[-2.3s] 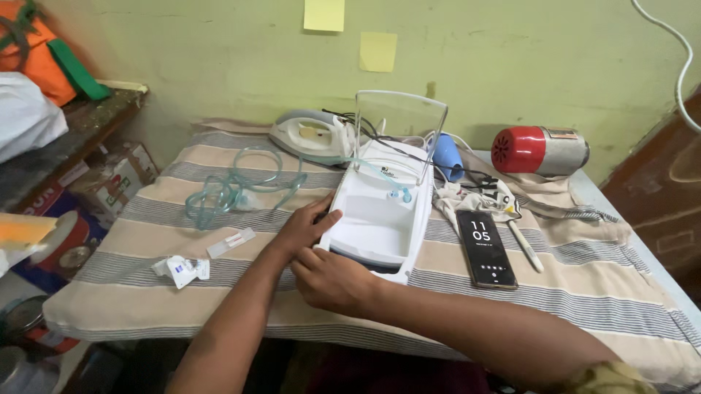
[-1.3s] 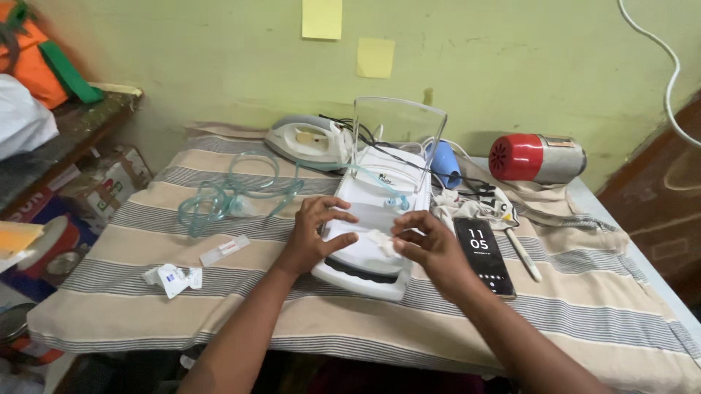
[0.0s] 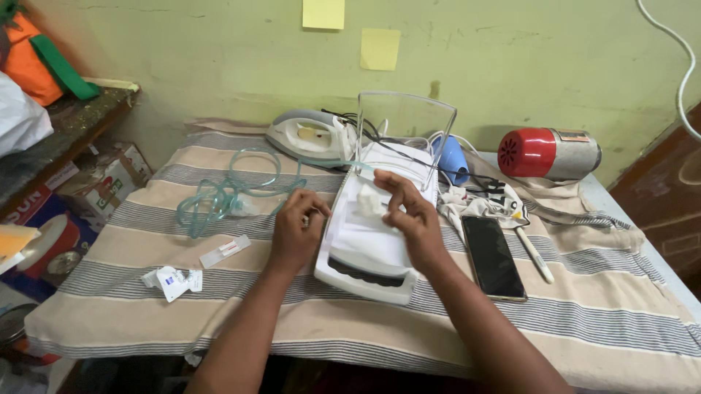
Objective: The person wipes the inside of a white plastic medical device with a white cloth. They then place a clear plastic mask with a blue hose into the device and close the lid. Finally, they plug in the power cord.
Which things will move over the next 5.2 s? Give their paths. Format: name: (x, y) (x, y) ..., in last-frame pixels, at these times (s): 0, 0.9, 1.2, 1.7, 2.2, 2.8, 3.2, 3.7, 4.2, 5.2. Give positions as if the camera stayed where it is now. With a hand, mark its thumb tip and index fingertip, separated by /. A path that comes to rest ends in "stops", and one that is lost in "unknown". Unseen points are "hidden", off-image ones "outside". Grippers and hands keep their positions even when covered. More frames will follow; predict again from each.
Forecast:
small white wiping cloth: (371, 204) (365, 259) (373, 261) (362, 255) (363, 256) (353, 260) (333, 257) hidden hidden hidden
left hand: (315, 215)/(324, 213) (343, 235)/(334, 195) (340, 236)/(334, 198) (341, 234)/(334, 196) (339, 233)/(339, 196) (339, 230)/(331, 197) (333, 232)/(333, 198) (337, 233)/(333, 198) (339, 233)/(334, 199) (328, 216)/(333, 197)
right hand: (382, 215)/(390, 215) (369, 261)/(362, 254) (374, 263)/(367, 257) (366, 260)/(369, 249) (363, 262)/(368, 251) (365, 268)/(363, 259) (340, 264)/(335, 246) (371, 273)/(362, 265) (397, 271)/(392, 254) (346, 232)/(346, 197)

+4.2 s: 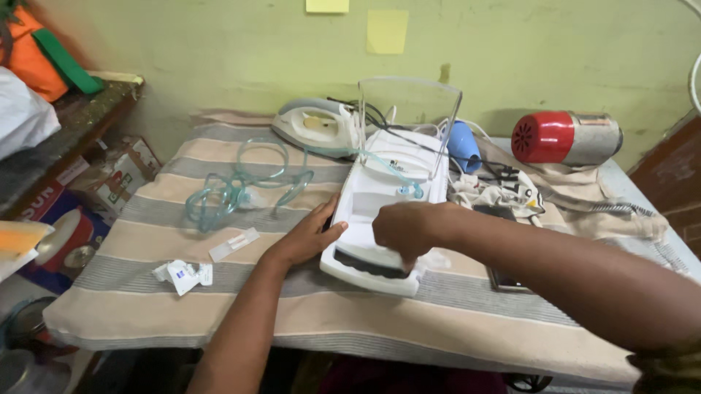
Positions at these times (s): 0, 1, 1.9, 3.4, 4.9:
left hand: (346, 226)/(340, 191) (335, 208)/(339, 188) (337, 209)/(340, 189) (335, 207)/(339, 187) (332, 206)/(338, 187)
right hand: (406, 264)/(401, 246) (353, 225)/(353, 188) (356, 221)/(356, 198) (350, 211)/(351, 196) (318, 218)/(348, 201)

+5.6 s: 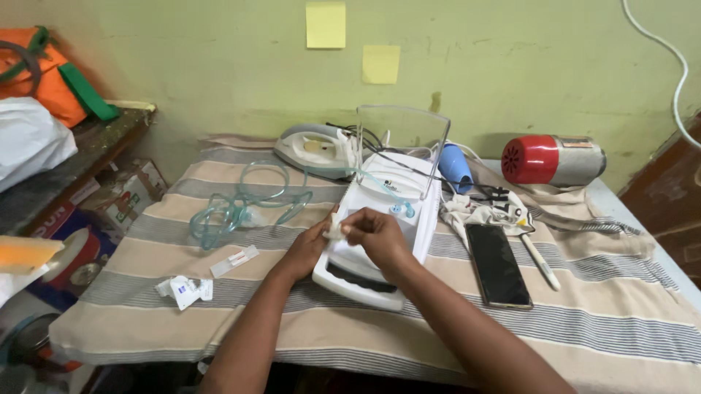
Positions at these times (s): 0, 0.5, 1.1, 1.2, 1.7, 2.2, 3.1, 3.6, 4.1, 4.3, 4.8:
small white wiping cloth: (334, 229) (344, 206) (357, 175) (356, 184) (356, 187) (356, 190) (382, 203) (397, 210) (403, 194) (411, 195) (403, 192)
right hand: (345, 230)/(344, 227) (339, 239)/(341, 236) (366, 201)/(358, 184) (366, 214)/(355, 194) (380, 224)/(379, 213) (369, 215)/(360, 200) (407, 227)/(404, 220) (402, 233)/(394, 217) (412, 199)/(402, 186) (420, 202)/(399, 187) (415, 205)/(401, 202)

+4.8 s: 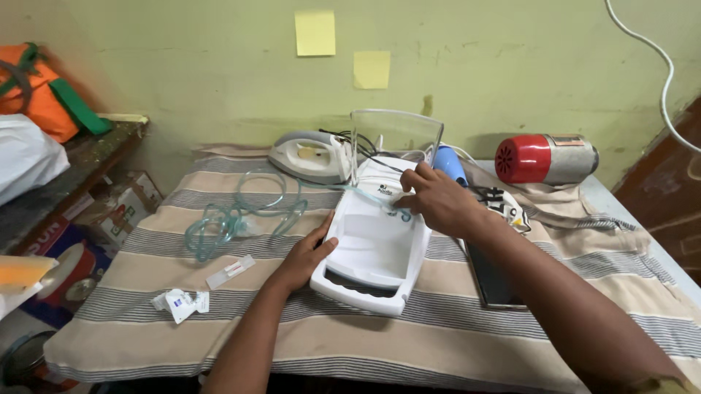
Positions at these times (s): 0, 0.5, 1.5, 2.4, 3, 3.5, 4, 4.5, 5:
small white wiping cloth: (400, 199) hidden hidden hidden hidden hidden hidden hidden (402, 240)
left hand: (336, 242)/(332, 213) (337, 241)/(333, 212) (338, 257)/(334, 210) stops
right hand: (412, 211)/(397, 209) (424, 222)/(424, 217) (356, 241)/(353, 231) (385, 238)/(389, 232) (389, 234)/(395, 231) (407, 258)/(417, 259) (411, 262)/(401, 261) (423, 265)/(407, 268) (401, 244)/(395, 236)

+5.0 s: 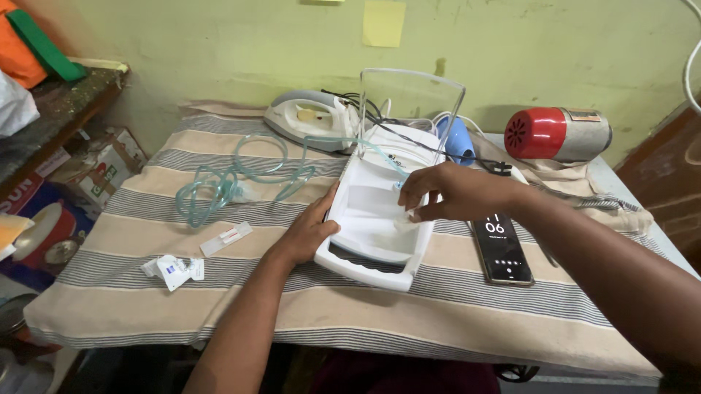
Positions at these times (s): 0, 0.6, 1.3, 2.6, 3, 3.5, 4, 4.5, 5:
left hand: (335, 230)/(338, 180) (337, 231)/(338, 183) (335, 230)/(338, 183) (337, 229)/(336, 181) (337, 206)/(334, 183) (332, 204)/(333, 184) (339, 209)/(335, 184) stops
right hand: (410, 219)/(404, 210) (422, 255)/(417, 256) (427, 212)/(424, 209) (435, 261)/(410, 256) (413, 263)/(391, 255) (370, 242)/(334, 240) (368, 215)/(351, 207) (390, 224)/(398, 223) (354, 212)/(361, 206)

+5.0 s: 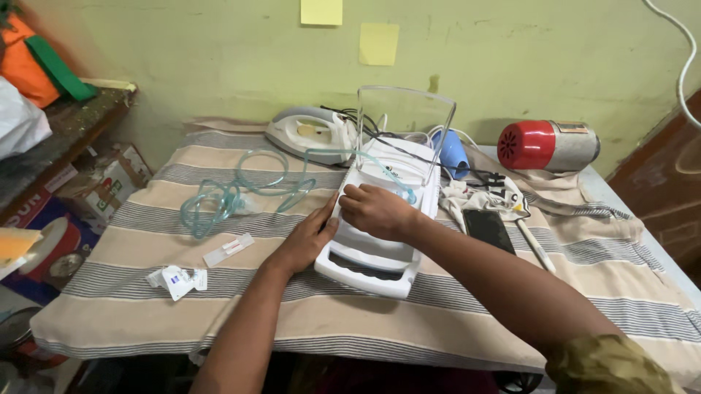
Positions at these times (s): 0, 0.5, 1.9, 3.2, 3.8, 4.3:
white nebulizer with clear lid: (384, 212) (385, 213) (387, 212) (380, 211) (377, 191) (374, 187)
small white wiping cloth: hidden hidden hidden hidden (384, 190) (367, 169)
left hand: (339, 220)/(337, 191) (339, 221)/(338, 192) (341, 232)/(340, 194) (365, 200)/(355, 186) (330, 188)/(343, 144) (326, 180)/(345, 139)
right hand: (352, 221)/(359, 215) (377, 219)/(385, 216) (367, 228)/(376, 228) (379, 226)/(380, 223) (388, 192)/(392, 174) (364, 184)/(364, 177)

